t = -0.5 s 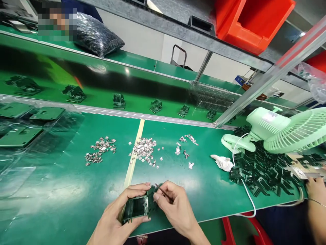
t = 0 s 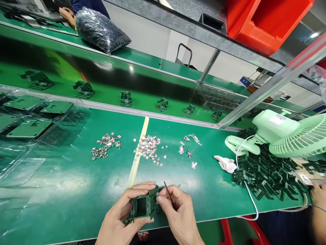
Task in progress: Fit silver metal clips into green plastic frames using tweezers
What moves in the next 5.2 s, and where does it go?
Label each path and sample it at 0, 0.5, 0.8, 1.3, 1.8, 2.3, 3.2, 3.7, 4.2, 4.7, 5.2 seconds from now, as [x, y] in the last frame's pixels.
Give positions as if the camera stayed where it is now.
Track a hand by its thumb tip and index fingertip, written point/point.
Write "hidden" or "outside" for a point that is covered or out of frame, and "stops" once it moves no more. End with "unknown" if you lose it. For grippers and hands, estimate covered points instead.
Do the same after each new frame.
green plastic frame: [144, 206] [140, 207] [138, 203] [140, 196] [142, 196] [145, 201] [152, 191] [152, 191] [152, 191] [153, 194] [150, 199]
thin dark tweezers: [169, 193] hidden hidden hidden [167, 166] [157, 187] [169, 187] [160, 208] [142, 224] [163, 192] [163, 190]
silver metal clip: [157, 198] [153, 206] [150, 204] hidden hidden hidden hidden hidden hidden hidden hidden
left hand: [150, 212]/[146, 197] [140, 211]/[142, 196] [137, 207]/[140, 191] [149, 200]/[139, 179] [151, 206]/[140, 175] [152, 208]/[146, 176] [117, 153]/[122, 151] [122, 169]/[126, 172] [140, 204]/[140, 223] [150, 195]/[151, 175] [149, 194]/[157, 180]
right hand: [161, 194]/[161, 200] [160, 208]/[150, 202] [159, 211]/[147, 205] [163, 165]/[163, 166] [167, 167]/[166, 174] [157, 188]/[154, 195] [163, 188]/[163, 185] [158, 201]/[152, 204] [149, 213]/[141, 221] [162, 193]/[158, 196] [160, 190]/[160, 196]

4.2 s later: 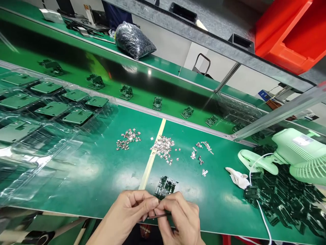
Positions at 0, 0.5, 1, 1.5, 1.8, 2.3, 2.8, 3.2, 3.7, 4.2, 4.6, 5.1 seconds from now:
green plastic frame: [166, 188] [166, 191] [165, 196] [166, 198] [166, 198] [168, 199] [178, 214] [175, 231] [174, 228] [173, 229] [172, 230] [173, 227]
thin dark tweezers: [159, 216] [178, 191] [177, 189] [177, 192] [178, 194] [181, 195] [191, 210] [176, 231] [173, 230] [172, 230] stops
left hand: [160, 197]/[156, 215] [164, 192]/[167, 173] [164, 191]/[172, 179] [165, 192]/[171, 181] [164, 193]/[172, 181] [168, 194]/[178, 177] [161, 210]/[180, 205] [162, 217]/[180, 220] [162, 219]/[174, 228] [160, 217]/[170, 226] [160, 220]/[168, 226] [164, 216]/[169, 225]
right hand: [165, 208]/[159, 213] [177, 192]/[173, 195] [175, 189]/[174, 195] [174, 190]/[173, 196] [174, 189]/[173, 196] [175, 191]/[176, 200] [189, 215]/[182, 216] [177, 235]/[167, 239] [176, 233]/[165, 238] [178, 238]/[166, 242] [176, 242]/[166, 235] [173, 236]/[163, 239]

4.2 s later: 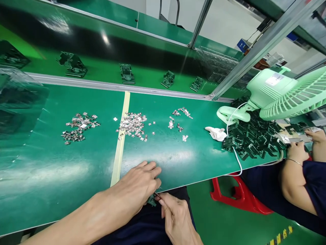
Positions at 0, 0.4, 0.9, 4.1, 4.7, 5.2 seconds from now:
green plastic frame: [152, 199] [153, 198] [152, 196] [113, 58] stops
thin dark tweezers: [158, 196] [158, 198] [158, 197] hidden [185, 135] [166, 166]
silver metal clip: hidden hidden hidden hidden [179, 140] [156, 175]
left hand: [141, 192]/[153, 196] [143, 194]/[153, 195] [146, 190]/[153, 195] [112, 164]/[119, 158] [116, 173]/[121, 160] unknown
right hand: [164, 200]/[155, 206] [163, 203]/[153, 201] [160, 200]/[151, 205] [176, 161]/[171, 154] [181, 134]/[182, 139] [154, 174]/[157, 172]

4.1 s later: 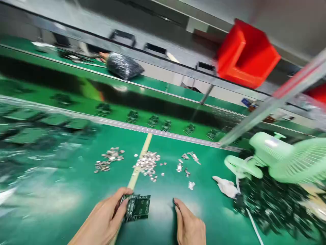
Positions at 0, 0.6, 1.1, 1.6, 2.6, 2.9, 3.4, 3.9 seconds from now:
green plastic frame: [137, 207] [136, 212] [136, 212] [136, 212] [133, 227] [130, 234] [130, 229] [129, 226]
thin dark tweezers: hidden [192, 182] [172, 214] [168, 224] [158, 216] [157, 218] [154, 223] hidden
silver metal clip: hidden [186, 186] [161, 223] outside [148, 221] [146, 223] [143, 226] [140, 228]
left hand: [125, 199]/[131, 195] [122, 212]/[130, 197] unknown
right hand: [180, 212]/[176, 202] [189, 181]/[189, 187] [160, 220]/[162, 220] [154, 231]/[152, 233] [150, 217]/[153, 227] [147, 223]/[153, 230] [155, 228]/[146, 227] [147, 238]/[138, 224]

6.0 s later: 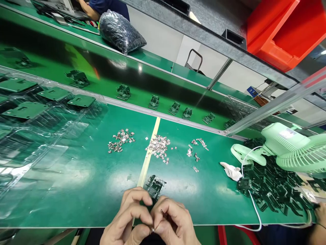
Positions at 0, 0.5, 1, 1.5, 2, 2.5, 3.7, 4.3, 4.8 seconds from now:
green plastic frame: [154, 187] [158, 201] [161, 198] [163, 187] [163, 187] [163, 187] [164, 198] [168, 203] [173, 219]
thin dark tweezers: [164, 214] [172, 189] [171, 186] [180, 189] hidden hidden [176, 193] [180, 196] [182, 227]
small silver metal clip: hidden hidden hidden hidden [156, 206] [164, 220] hidden hidden hidden
left hand: [153, 219]/[152, 200] [161, 209]/[162, 182] [163, 206]/[166, 179] [120, 151]/[124, 152] [154, 202]/[152, 210] [161, 212]/[159, 213] [164, 192]/[171, 177] [166, 199]/[177, 178] [159, 214]/[175, 212]
right hand: [157, 222]/[159, 225] [172, 192]/[168, 195] [174, 188]/[171, 190] [177, 189]/[174, 189] [156, 207]/[159, 208] [165, 213]/[169, 218] [173, 191]/[172, 196] [174, 193]/[176, 200] [185, 227]/[175, 232]

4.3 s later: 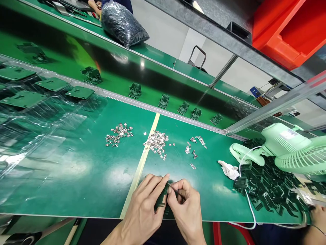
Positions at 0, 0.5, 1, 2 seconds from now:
green plastic frame: [163, 197] [167, 214] [165, 220] [161, 222]
thin dark tweezers: [175, 192] [176, 222] [169, 221] [167, 224]
left hand: [161, 194]/[173, 173] [153, 208]/[170, 207] [157, 211]/[168, 218] [156, 214]/[162, 219]
right hand: [170, 188]/[171, 196] [179, 222]/[169, 226] [171, 225]/[160, 229] [170, 229]/[158, 234]

